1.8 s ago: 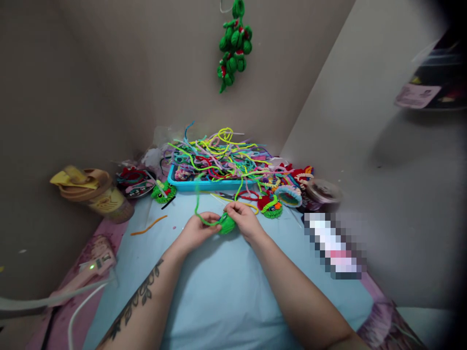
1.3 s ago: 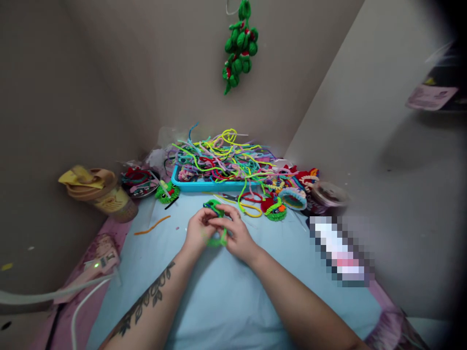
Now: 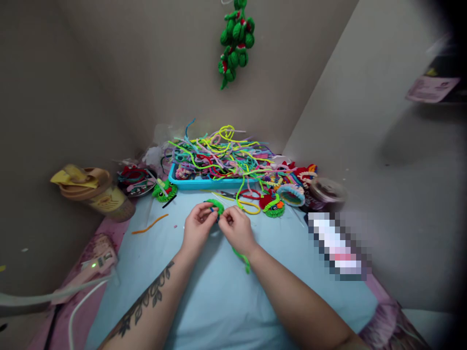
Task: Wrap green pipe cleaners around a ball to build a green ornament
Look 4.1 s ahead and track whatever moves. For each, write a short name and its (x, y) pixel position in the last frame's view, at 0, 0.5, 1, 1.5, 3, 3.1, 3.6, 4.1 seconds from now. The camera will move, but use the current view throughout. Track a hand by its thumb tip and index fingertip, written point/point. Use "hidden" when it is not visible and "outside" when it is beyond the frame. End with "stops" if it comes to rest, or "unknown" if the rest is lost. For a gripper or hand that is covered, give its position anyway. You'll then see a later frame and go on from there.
green pipe cleaner ornament: (215, 207) (216, 209) (216, 207) (212, 207) (221, 219) (221, 219) (220, 224) (222, 229)
left hand: (218, 213)/(213, 206) (219, 214)/(211, 208) (219, 214)/(208, 207) (216, 211)/(204, 209) (216, 219)/(216, 220) (217, 219)/(216, 221) (218, 219)/(217, 222) (222, 222)/(220, 226)
right hand: (224, 217)/(223, 222) (224, 216)/(224, 221) (224, 216)/(224, 220) (223, 216)/(217, 215) (232, 206)/(232, 208) (231, 208)/(230, 208) (225, 216)/(223, 214) (223, 219)/(226, 222)

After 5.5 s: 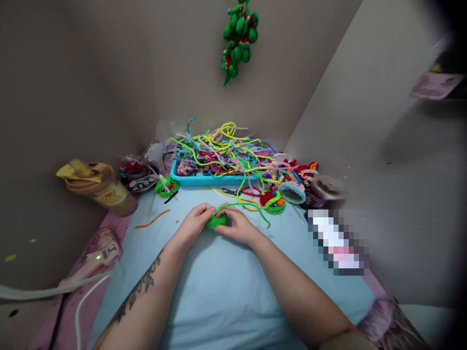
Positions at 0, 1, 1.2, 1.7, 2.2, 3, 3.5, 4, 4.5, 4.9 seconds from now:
left hand: (217, 208)/(214, 216) (226, 223)/(222, 227) (224, 220)/(220, 223) (222, 216)/(219, 220) (221, 216)/(218, 213) (222, 217)/(216, 222) (223, 217)/(221, 221) (221, 216)/(216, 222) (220, 215)/(218, 218) (219, 212)/(216, 219)
right hand: (215, 229)/(216, 219) (221, 214)/(225, 218) (223, 215)/(223, 212) (225, 209)/(224, 210) (225, 210)/(227, 210) (225, 210)/(226, 211) (228, 205)/(230, 206) (228, 205)/(230, 206) (227, 208)/(228, 204) (222, 213)/(224, 212)

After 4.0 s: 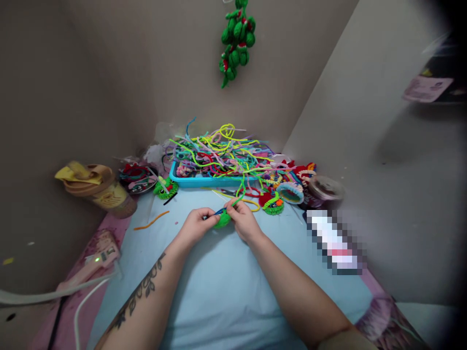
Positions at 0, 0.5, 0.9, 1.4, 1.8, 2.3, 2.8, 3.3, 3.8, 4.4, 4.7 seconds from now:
green pipe cleaner ornament: (223, 219) (222, 219) (218, 221) (218, 223) (215, 220) (221, 218) (218, 220) (218, 217) (219, 218) (213, 201) (221, 202)
left hand: (221, 217)/(216, 223) (220, 216)/(218, 219) (218, 213)/(216, 220) (218, 214)/(217, 219) (216, 211)/(214, 217) (217, 215)/(214, 221) (218, 215)/(219, 217) (218, 212)/(215, 219) (217, 212)/(215, 220) (211, 208)/(210, 202) (211, 219)/(219, 208)
right hand: (227, 206)/(229, 207) (226, 209)/(227, 205) (221, 214)/(223, 213) (220, 214)/(221, 213) (221, 220)/(224, 219) (227, 211)/(231, 209) (224, 214)/(227, 213) (224, 210)/(225, 208) (227, 207)/(228, 206) (219, 216)/(223, 193) (229, 215)/(226, 194)

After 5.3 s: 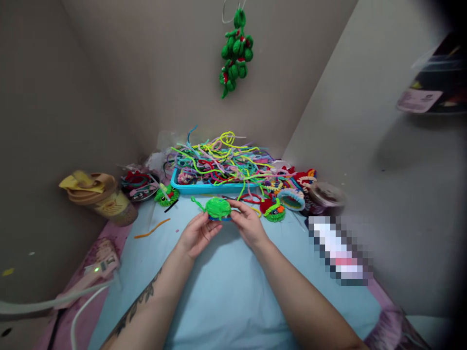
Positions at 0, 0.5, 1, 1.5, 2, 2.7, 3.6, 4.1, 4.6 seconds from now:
green pipe cleaner ornament: (218, 208) (217, 207) (222, 209) (223, 209) (222, 210) (223, 213) (224, 210) (224, 210) (237, 202)
left hand: (210, 214)/(213, 211) (222, 220)/(222, 218) (227, 223)/(223, 214) (221, 219)/(220, 217) (221, 219)/(218, 217) (216, 217)/(216, 218) (215, 217)/(215, 215) (213, 213)/(211, 216) (205, 211)/(202, 220)
right hand: (231, 213)/(229, 202) (225, 220)/(230, 202) (230, 212)/(224, 211) (228, 215)/(226, 211) (221, 219)/(222, 221) (221, 219)/(224, 224) (225, 216)/(227, 215) (226, 215)/(230, 217) (240, 205)/(246, 210)

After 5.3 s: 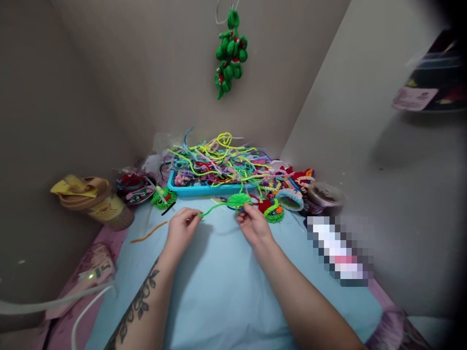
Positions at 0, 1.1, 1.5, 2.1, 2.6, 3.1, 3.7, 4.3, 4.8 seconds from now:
green pipe cleaner ornament: (239, 201) (224, 214) (225, 209) (222, 213) (230, 208) (222, 210) stops
left hand: (203, 217)/(204, 217) (216, 221)/(216, 220) (218, 221)/(208, 224) (229, 244)/(236, 245) (237, 279)/(240, 250) (213, 226)/(215, 221) (214, 223)/(217, 224) (215, 219)/(210, 220) (216, 219)/(206, 219)
right hand: (244, 205)/(247, 208) (228, 215)/(229, 215) (228, 215)/(230, 213) (222, 220)/(223, 219) (231, 212)/(232, 211) (226, 218)/(227, 215) (224, 220)/(226, 218) (221, 223)/(223, 220) (221, 223)/(222, 222)

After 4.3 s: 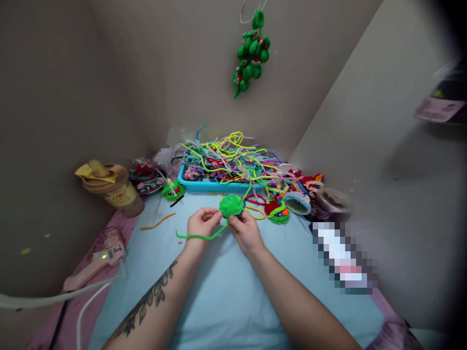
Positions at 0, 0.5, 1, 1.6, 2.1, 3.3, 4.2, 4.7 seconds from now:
left hand: (224, 212)/(218, 213) (225, 213)/(214, 212) (223, 213)/(210, 214) (215, 210)/(216, 207) (217, 209)/(216, 209) (222, 213)/(221, 212) (221, 211)/(221, 210) (204, 203)/(199, 205)
right hand: (229, 216)/(231, 215) (229, 217)/(230, 216) (228, 216)/(228, 213) (235, 211)/(236, 210) (236, 210)/(236, 211) (236, 211)/(238, 212) (236, 210)/(239, 212) (240, 209)/(245, 213)

